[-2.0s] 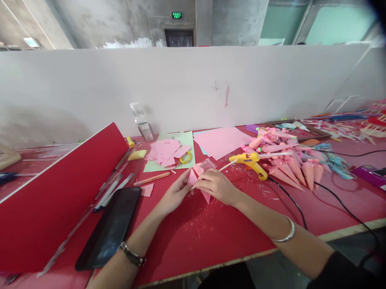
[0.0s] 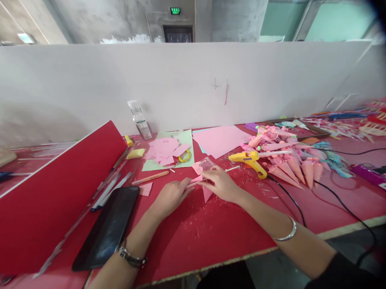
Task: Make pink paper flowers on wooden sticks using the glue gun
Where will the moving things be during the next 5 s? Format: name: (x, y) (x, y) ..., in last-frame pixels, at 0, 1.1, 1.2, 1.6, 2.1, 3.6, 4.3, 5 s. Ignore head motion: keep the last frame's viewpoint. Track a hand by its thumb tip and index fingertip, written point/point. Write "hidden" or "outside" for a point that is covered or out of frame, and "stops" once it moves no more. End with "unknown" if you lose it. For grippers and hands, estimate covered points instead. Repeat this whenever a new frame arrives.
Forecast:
thin wooden stick: (214, 176) (216, 180) (216, 179) (218, 179) (221, 177) (218, 183) (225, 177) (225, 177)
left hand: (192, 189)/(190, 188) (193, 186)/(190, 194) (191, 186)/(190, 185) (190, 181)/(184, 193) (189, 179)/(186, 194) (190, 183)/(186, 193) (190, 178)/(187, 192) (191, 178)/(193, 197)
right hand: (199, 183)/(203, 185) (199, 186)/(197, 187) (200, 182)/(200, 185) (201, 182)/(202, 186) (201, 182)/(199, 182) (201, 184)/(193, 182) stops

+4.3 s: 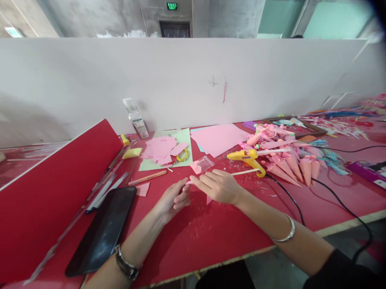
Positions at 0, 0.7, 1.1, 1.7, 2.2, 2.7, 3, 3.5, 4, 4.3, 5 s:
thin wooden stick: (224, 176) (224, 176) (223, 172) (225, 170) (224, 178) (221, 178) (218, 175) (216, 173) (214, 181) stops
folded pink paper petals: (191, 182) (195, 179) (193, 172) (184, 178) (184, 174) stops
folded pink paper petals: (209, 197) (209, 197) (209, 197) (209, 197) (209, 197) (209, 197) (210, 187) (196, 173) (194, 179) (196, 177) (197, 176)
left hand: (188, 178)/(185, 192) (190, 178)/(191, 197) (187, 177)/(187, 190) (180, 181)/(177, 169) (178, 180)/(178, 171) (199, 196)/(197, 198) (206, 194)/(204, 193) (192, 180)/(188, 188) (188, 181)/(185, 187) (189, 183)/(189, 190) (192, 182)/(189, 191)
right hand: (202, 185)/(191, 180) (200, 184)/(193, 179) (203, 175)/(196, 164) (209, 169)/(204, 168) (213, 185)/(210, 186) (202, 182)/(211, 184) (200, 174)/(211, 179) (205, 174)/(196, 172) (198, 184)/(195, 167) (199, 183)/(197, 174) (199, 184)/(205, 187)

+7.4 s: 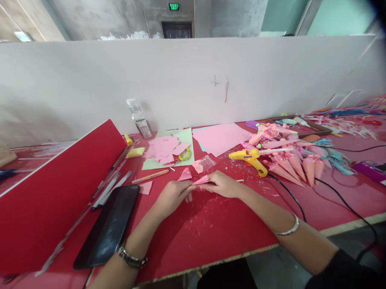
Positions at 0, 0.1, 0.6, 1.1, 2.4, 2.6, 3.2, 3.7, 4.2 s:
folded pink paper petals: (201, 180) (200, 180) (200, 181) (200, 182) (198, 187) (198, 185) (193, 187) (199, 188) (196, 187)
left hand: (195, 187)/(191, 200) (194, 185)/(192, 200) (194, 187)/(190, 193) (193, 182)/(191, 196) (192, 181)/(188, 197) (194, 184)/(192, 196) (192, 181)/(185, 199) (194, 186)/(195, 187) (194, 184)/(189, 199)
right hand: (200, 188)/(197, 190) (200, 188)/(194, 188) (201, 186)/(203, 195) (201, 186)/(207, 197) (197, 188)/(197, 188) (199, 187)/(201, 192) (198, 189)/(200, 188) (201, 188)/(205, 198) (198, 189)/(203, 197)

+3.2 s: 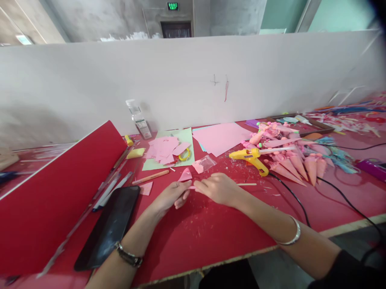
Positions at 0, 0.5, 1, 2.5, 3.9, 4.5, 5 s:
folded pink paper petals: (194, 187) (199, 188) (197, 188) (196, 184) (198, 183) (190, 174) (194, 176)
left hand: (192, 181)/(185, 199) (194, 187)/(195, 187) (194, 185)/(189, 200) (194, 181)/(191, 196) (193, 179)/(194, 192) (184, 176)/(185, 180) (187, 181)/(193, 177)
right hand: (198, 189)/(200, 189) (201, 188)/(205, 199) (199, 190)/(204, 197) (199, 187)/(203, 187) (200, 187)/(196, 177) (205, 180)/(199, 167) (208, 169)/(199, 167)

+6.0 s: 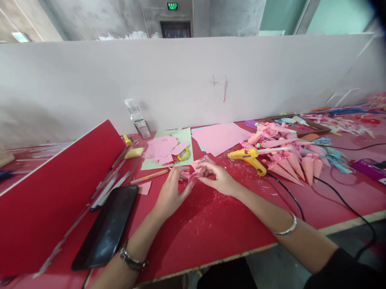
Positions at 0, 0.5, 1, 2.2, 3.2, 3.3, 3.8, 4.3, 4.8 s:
left hand: (190, 182)/(190, 171) (191, 179)/(188, 165) (194, 184)/(191, 170) (196, 187)/(196, 175) (193, 181)/(193, 179) (192, 180)/(192, 179) (189, 178)/(188, 173) (192, 180)/(193, 174) (193, 183)/(193, 177)
right hand: (201, 179)/(196, 169) (201, 177)/(197, 168) (202, 176)/(197, 172) (202, 176)/(199, 174) (203, 175)/(200, 177) (204, 174)/(201, 176) stops

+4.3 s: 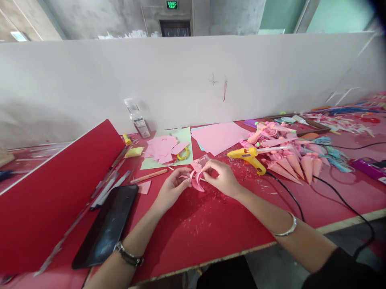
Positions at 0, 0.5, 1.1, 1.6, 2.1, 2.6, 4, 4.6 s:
folded pink paper petals: hidden hidden hidden (182, 175) (185, 174) hidden hidden (191, 179)
folded pink paper petals: (197, 181) (198, 182) (195, 174) (196, 175) (198, 175) (192, 183) (198, 174) (200, 165)
left hand: (192, 179)/(192, 173) (193, 182)/(193, 176) (191, 187)/(193, 176) (185, 177)/(183, 168) (181, 178)/(184, 174) (186, 179)/(189, 180) (181, 177)/(185, 179) (195, 186)/(193, 171)
right hand: (205, 173)/(203, 176) (205, 174)/(203, 176) (208, 169)/(207, 171) (207, 171)/(208, 173) (208, 174)/(208, 173) (202, 174)/(197, 171) (206, 170)/(203, 169) (208, 167)/(208, 165)

